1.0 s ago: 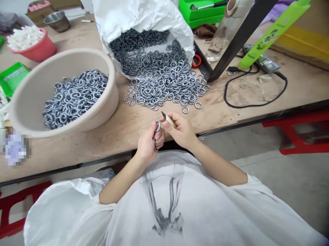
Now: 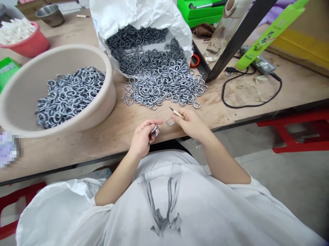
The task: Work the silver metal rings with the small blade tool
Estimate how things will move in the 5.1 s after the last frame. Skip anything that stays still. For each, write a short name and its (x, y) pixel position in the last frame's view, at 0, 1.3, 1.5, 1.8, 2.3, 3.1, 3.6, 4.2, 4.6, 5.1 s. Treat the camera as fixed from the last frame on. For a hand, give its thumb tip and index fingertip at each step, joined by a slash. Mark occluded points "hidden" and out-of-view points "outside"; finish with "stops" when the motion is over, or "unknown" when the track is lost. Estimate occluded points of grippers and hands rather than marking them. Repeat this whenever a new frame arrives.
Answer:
small blade tool with cream handle: (177, 113) (162, 132) (168, 118) (198, 105) (162, 125) (167, 126) (161, 133) (162, 106) (158, 107) (161, 117)
bunch of silver metal rings: (154, 131) (156, 134) (156, 136) (154, 134) (153, 129) (155, 133) (154, 136) (137, 125) hidden hidden
left hand: (158, 125)/(161, 124) (158, 121)/(156, 133) (160, 124)/(156, 137) (156, 123)/(158, 127) (152, 118)/(155, 126) (157, 122)/(155, 134) (156, 123)/(154, 135) (129, 113)/(135, 126) (72, 94)/(73, 94) (157, 121)/(158, 131)
right hand: (171, 116)/(171, 120) (156, 135)/(168, 140) (168, 117)/(173, 126) (191, 106)/(194, 108) (152, 128)/(156, 129) (163, 127)/(168, 135) (157, 136)/(170, 140) (147, 109)/(154, 115) (156, 110)/(158, 113) (152, 117)/(156, 120)

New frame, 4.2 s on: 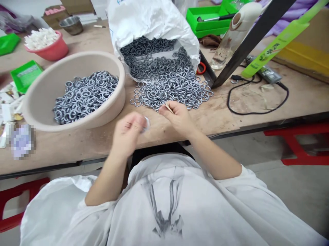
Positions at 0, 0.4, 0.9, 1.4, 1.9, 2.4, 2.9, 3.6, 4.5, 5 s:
small blade tool with cream handle: (169, 109) (165, 110) (168, 119) (169, 118) (166, 126) (164, 113) (165, 102) (167, 116) (161, 130) (159, 109)
bunch of silver metal rings: hidden hidden hidden (160, 126) (156, 127) (161, 140) (141, 127) (160, 129) (156, 131) (148, 134)
left hand: (140, 113)/(143, 126) (88, 93)/(88, 93) (164, 122)/(164, 132) (162, 120)/(159, 135) (159, 124)/(156, 138) (158, 131)/(156, 146) (144, 122)/(147, 122) (162, 126)/(159, 136) (160, 129)/(155, 136) (152, 128)/(153, 134)
right hand: (155, 110)/(161, 117) (162, 112)/(164, 115) (160, 118)/(163, 122) (164, 122)/(164, 129) (163, 126)/(170, 135) (161, 114)/(167, 123) (161, 103)/(163, 106) (156, 120)/(161, 124) (157, 134)/(164, 139) (155, 112)/(158, 110)

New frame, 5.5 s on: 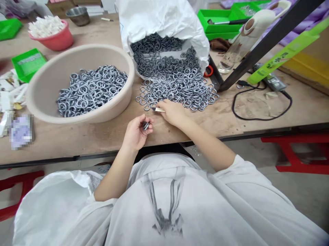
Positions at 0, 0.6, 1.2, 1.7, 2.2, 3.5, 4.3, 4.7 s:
small blade tool with cream handle: (159, 110) (175, 114) (163, 128) (167, 109) (172, 121) (156, 107) (170, 121) (162, 126)
bunch of silver metal rings: (145, 126) (162, 124) (159, 128) (149, 130) (162, 130) (98, 92) hidden hidden
left hand: (146, 115)/(146, 121) (163, 116)/(160, 130) (162, 121)/(157, 133) (154, 122)/(154, 120) (155, 118)/(162, 126) (93, 83)/(103, 94) (164, 117)/(161, 132) (160, 113)/(156, 131)
right hand: (162, 110)/(159, 108) (167, 112)/(168, 119) (160, 129)/(171, 135) (167, 113)/(168, 113) (163, 118)/(162, 124) (150, 111)/(154, 110) (162, 121)/(162, 120) (161, 129)/(164, 133)

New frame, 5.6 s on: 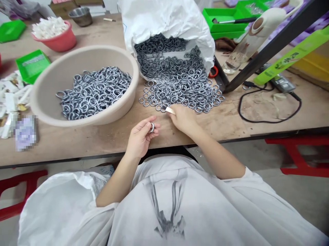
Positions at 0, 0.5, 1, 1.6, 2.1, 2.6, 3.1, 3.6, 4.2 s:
small blade tool with cream handle: (169, 110) (176, 123) (170, 130) (171, 112) (177, 122) (171, 132) (165, 127) (165, 108) (168, 126)
bunch of silver metal rings: (152, 128) (168, 132) (168, 127) (161, 133) (167, 138) (164, 133) (160, 133) (150, 132) (161, 131)
left hand: (155, 123)/(156, 119) (173, 124)/(168, 136) (169, 119)/(165, 136) (165, 128)/(166, 126) (173, 124)/(173, 138) (168, 119)/(164, 134) (165, 122)/(162, 137) (153, 123)/(154, 122) (164, 120)/(161, 133)
right hand: (169, 113)/(170, 115) (167, 126)/(167, 125) (168, 133)/(176, 140) (170, 114)/(172, 113) (170, 127)/(170, 129) (168, 134)/(176, 139) (166, 125)/(173, 133) (163, 112)/(166, 113) (167, 126)/(172, 134)

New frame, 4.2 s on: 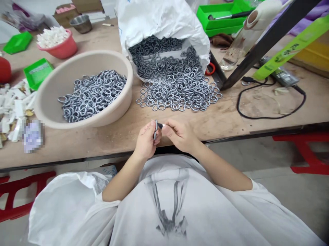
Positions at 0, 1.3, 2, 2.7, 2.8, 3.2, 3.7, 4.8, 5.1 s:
small blade tool with cream handle: (162, 126) (171, 120) (174, 118) (169, 112) (168, 108) (163, 107) (173, 117) (165, 130) (164, 131)
bunch of silver metal rings: (155, 131) (160, 137) (163, 131) (163, 143) (149, 137) hidden hidden hidden hidden
left hand: (158, 119)/(157, 132) (163, 123)/(166, 136) (167, 126)/(161, 135) (163, 136)/(156, 142) (146, 130)/(144, 138) (94, 98)/(91, 90) (166, 118)/(165, 135) (159, 117)/(158, 139) (158, 118)/(157, 139)
right hand: (161, 126)/(167, 133) (163, 122)/(163, 127) (166, 123)/(167, 127) (164, 117)/(174, 125) (163, 111)/(170, 117) (160, 110)/(163, 112) (166, 118)/(165, 121) (162, 133)/(172, 138) (161, 134)/(171, 139)

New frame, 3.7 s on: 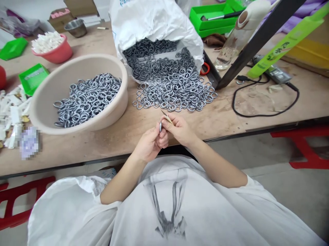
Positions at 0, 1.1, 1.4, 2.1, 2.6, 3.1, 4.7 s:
small blade tool with cream handle: (168, 119) (162, 132) (161, 133) (168, 101) (165, 118) (161, 130) hidden
bunch of silver metal rings: (160, 126) (157, 128) (156, 128) (149, 129) (153, 130) (156, 130) (156, 133)
left hand: (161, 120)/(162, 137) (154, 119)/(155, 141) (154, 120)/(153, 141) (152, 128)/(155, 123) (154, 120)/(155, 134) (157, 123)/(157, 138) (159, 120)/(157, 135)
right hand: (161, 121)/(162, 123) (158, 135)/(169, 140) (157, 136)/(168, 140) (163, 105)/(164, 108) (161, 123)/(159, 125) (159, 131)/(164, 137) unknown

